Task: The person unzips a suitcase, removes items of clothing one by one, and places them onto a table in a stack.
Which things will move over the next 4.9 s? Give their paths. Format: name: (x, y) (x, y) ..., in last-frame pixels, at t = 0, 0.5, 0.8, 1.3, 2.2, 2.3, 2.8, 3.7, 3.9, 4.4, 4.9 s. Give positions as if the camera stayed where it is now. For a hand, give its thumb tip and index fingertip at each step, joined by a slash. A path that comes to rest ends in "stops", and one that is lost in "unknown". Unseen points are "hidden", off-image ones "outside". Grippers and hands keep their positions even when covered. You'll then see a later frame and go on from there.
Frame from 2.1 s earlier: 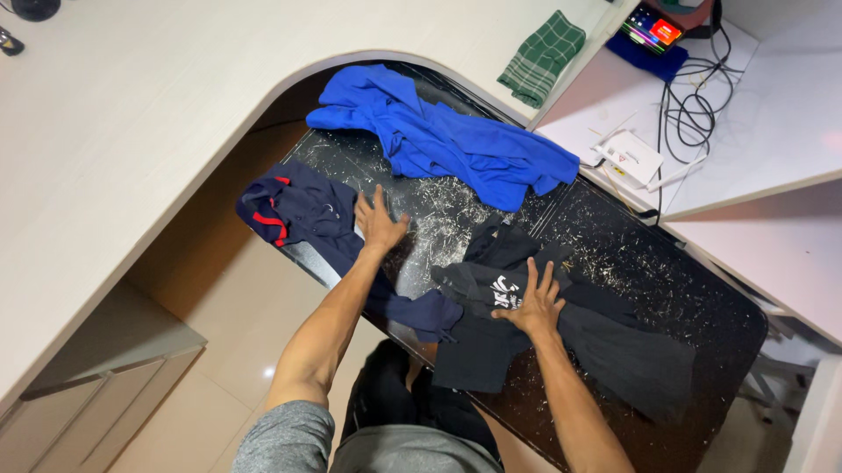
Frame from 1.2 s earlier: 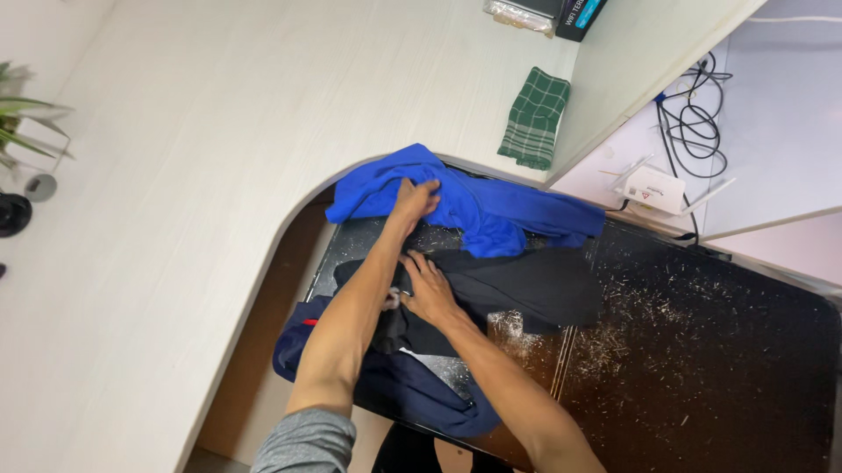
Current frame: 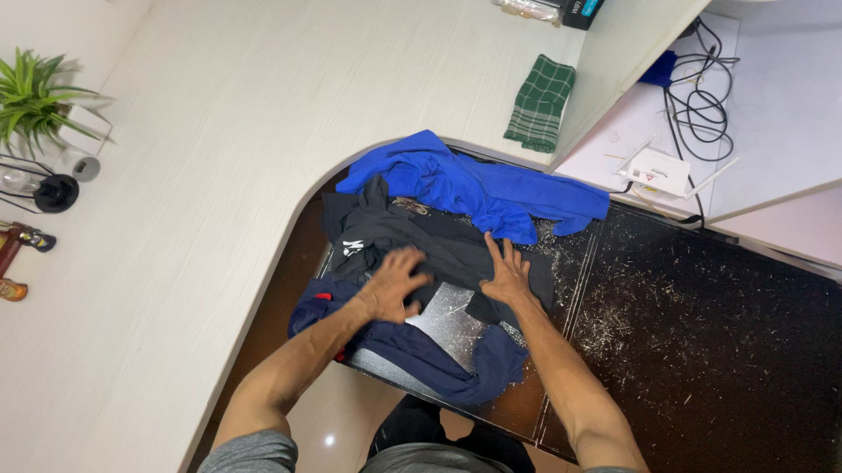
charcoal T-shirt with white emblem: (428, 247) (431, 262) (455, 234) stops
left hand: (416, 306)/(431, 277) (493, 347)/(494, 337) (549, 315)/(535, 311) (554, 208)/(549, 204) (554, 173)/(550, 170) (557, 175)/(553, 172) (611, 190)/(603, 184) outside outside outside outside
right hand: (483, 288)/(489, 234) (539, 300)/(548, 270) (564, 312)/(566, 286) (684, 92)/(683, 78) (623, 100)/(630, 69) (626, 96)/(634, 60) (694, 141)/(712, 114) outside outside outside outside

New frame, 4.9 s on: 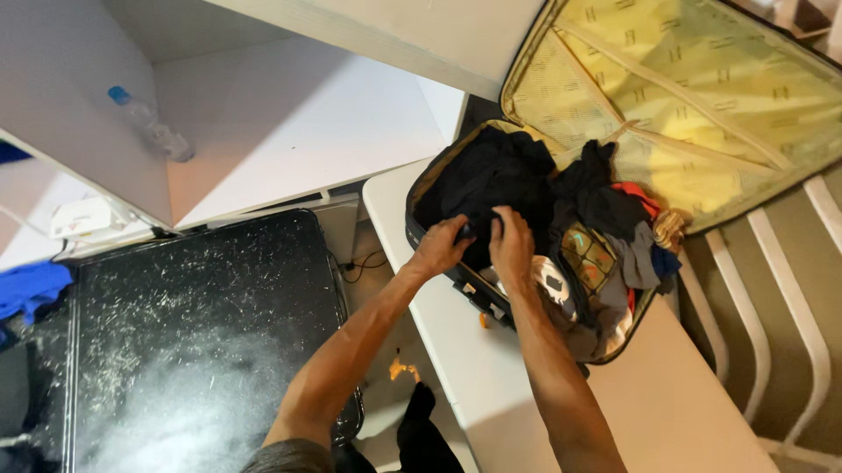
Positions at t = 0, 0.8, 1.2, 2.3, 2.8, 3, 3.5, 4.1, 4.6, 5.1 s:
black T-shirt with white slogan and red label: (484, 197) (241, 198) (152, 287) (217, 279) (241, 330) (235, 329) (206, 338) (203, 305) (226, 309) (268, 367)
left hand: (474, 239)/(468, 220) (150, 207)/(168, 182) (68, 264)/(96, 249) (8, 372)/(45, 346) (93, 399)/(72, 391) (102, 401)/(93, 380) (15, 389)/(26, 376) (37, 315)/(31, 277) (59, 293)/(104, 271) (35, 394)/(42, 384)
right hand: (494, 221)/(495, 202) (332, 180)/(330, 153) (451, 198)/(464, 164) (245, 169)/(226, 160) (313, 312)/(300, 302) (311, 383)/(279, 372) (259, 267)/(252, 271) (29, 245)/(21, 229) (152, 296)/(143, 296) (256, 370)/(246, 337)

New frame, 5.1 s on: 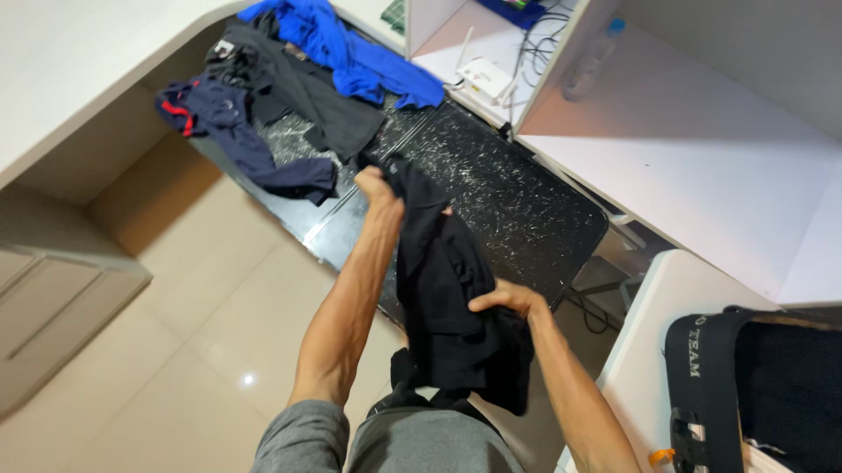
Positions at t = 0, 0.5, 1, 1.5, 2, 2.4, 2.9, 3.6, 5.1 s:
black T-shirt with white slogan and red label: (450, 289) (485, 197) (485, 197) (485, 197) (485, 197) (485, 197) (485, 197) (485, 197) hidden
black shirt with small purple logo: hidden hidden (835, 431) (771, 420) (821, 366) (815, 305) (694, 277) (585, 232) (612, 162)
left hand: (376, 163)/(383, 163) (416, 176)/(403, 165) (571, 237)/(576, 237) (646, 297)/(650, 302) (665, 282)/(676, 301) (652, 205)/(657, 210) (571, 239)/(566, 232) (501, 241)/(470, 235) (638, 289)/(638, 286)
right hand: (477, 302)/(478, 267) (507, 243)/(548, 193) (733, 359)/(762, 356) (701, 389)/(712, 389) (727, 315)/(723, 309) (650, 281)/(658, 282) (609, 222)/(592, 209) (678, 254)/(657, 232) (767, 382)/(798, 385)

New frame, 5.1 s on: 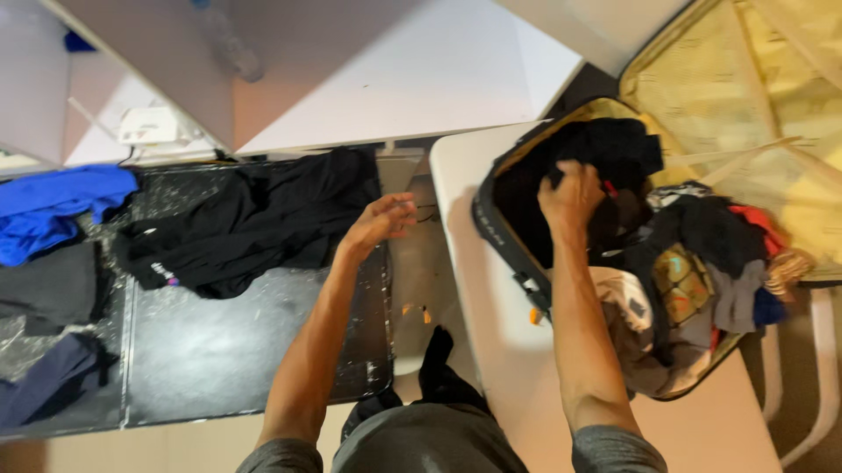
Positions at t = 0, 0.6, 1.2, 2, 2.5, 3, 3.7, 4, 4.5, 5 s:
black shirt with Champion logo: (585, 184) (566, 178) (443, 163) (237, 246) (227, 222) (330, 212) (311, 249) (321, 217) (345, 65) (261, 229)
left hand: (406, 209)/(410, 199) (439, 196)/(446, 188) (396, 180)/(422, 192) (205, 212)/(233, 189) (128, 243)/(163, 189) (277, 278)/(291, 264) (268, 209)/(272, 219) (218, 196)/(240, 196) (225, 124)/(226, 103) (156, 240)/(142, 241)
right hand: (544, 179)/(559, 163) (564, 153)/(587, 146) (426, 246)/(413, 230) (425, 217)/(434, 170) (354, 223)/(342, 234) (365, 166)/(337, 167) (342, 194)/(331, 194) (414, 132)/(403, 122) outside (212, 205)/(198, 164)

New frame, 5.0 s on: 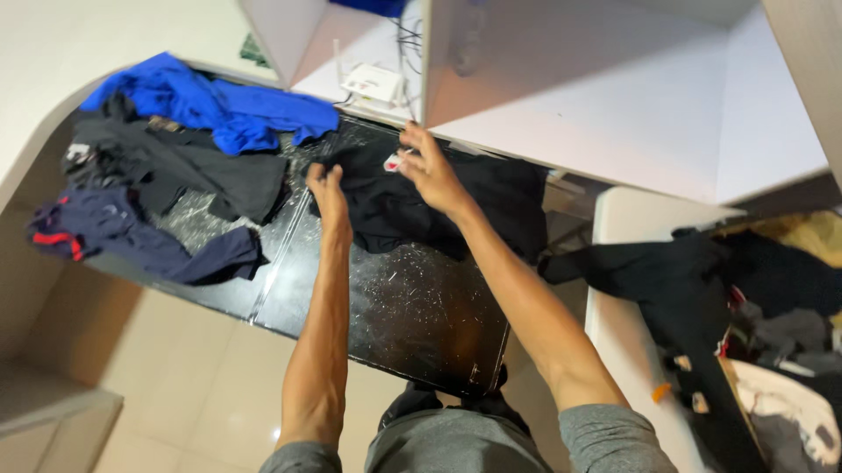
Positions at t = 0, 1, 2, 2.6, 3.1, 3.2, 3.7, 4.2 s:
black polo with red and white trim: (658, 289) (705, 294) (559, 248) (435, 213) (412, 238) (405, 255) (351, 244) (253, 275)
left hand: (339, 167)/(324, 162) (613, 251)/(616, 250) (498, 167)/(549, 184) (318, 195)/(356, 174) (389, 240)/(335, 210) (408, 240)/(375, 202) (317, 193)/(321, 173) (165, 239)/(193, 238)
right hand: (405, 161)/(411, 124) (658, 282)/(663, 290) (582, 211)/(553, 216) (544, 142)/(530, 148) (468, 173)/(455, 170) (436, 193)/(429, 195) (371, 232)/(356, 217) (309, 300)/(302, 284)

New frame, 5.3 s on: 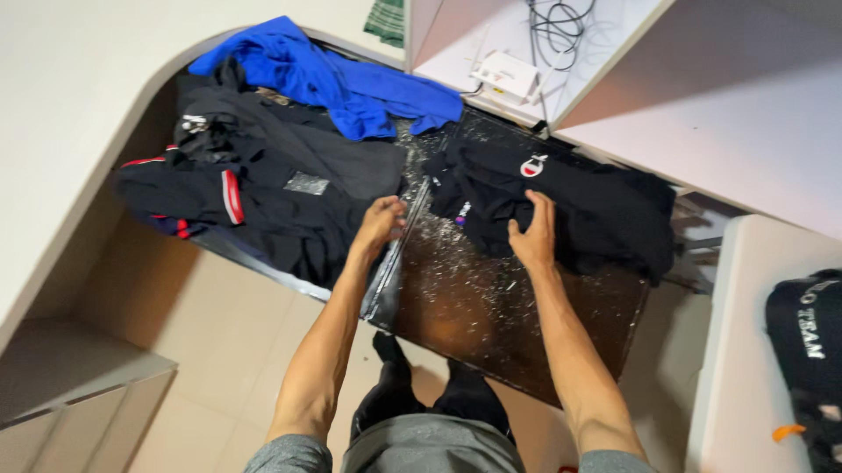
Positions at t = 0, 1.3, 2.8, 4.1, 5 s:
black shirt with Champion logo: (566, 208) (422, 187) (300, 188) (275, 163) (275, 163)
left hand: (402, 203)/(397, 200) (353, 145)/(339, 136) (297, 183)/(264, 158) (712, 304)/(725, 275) outside
right hand: (508, 224)/(527, 192) (464, 218)/(478, 175) (354, 224)/(362, 171) (726, 324)/(772, 305) outside

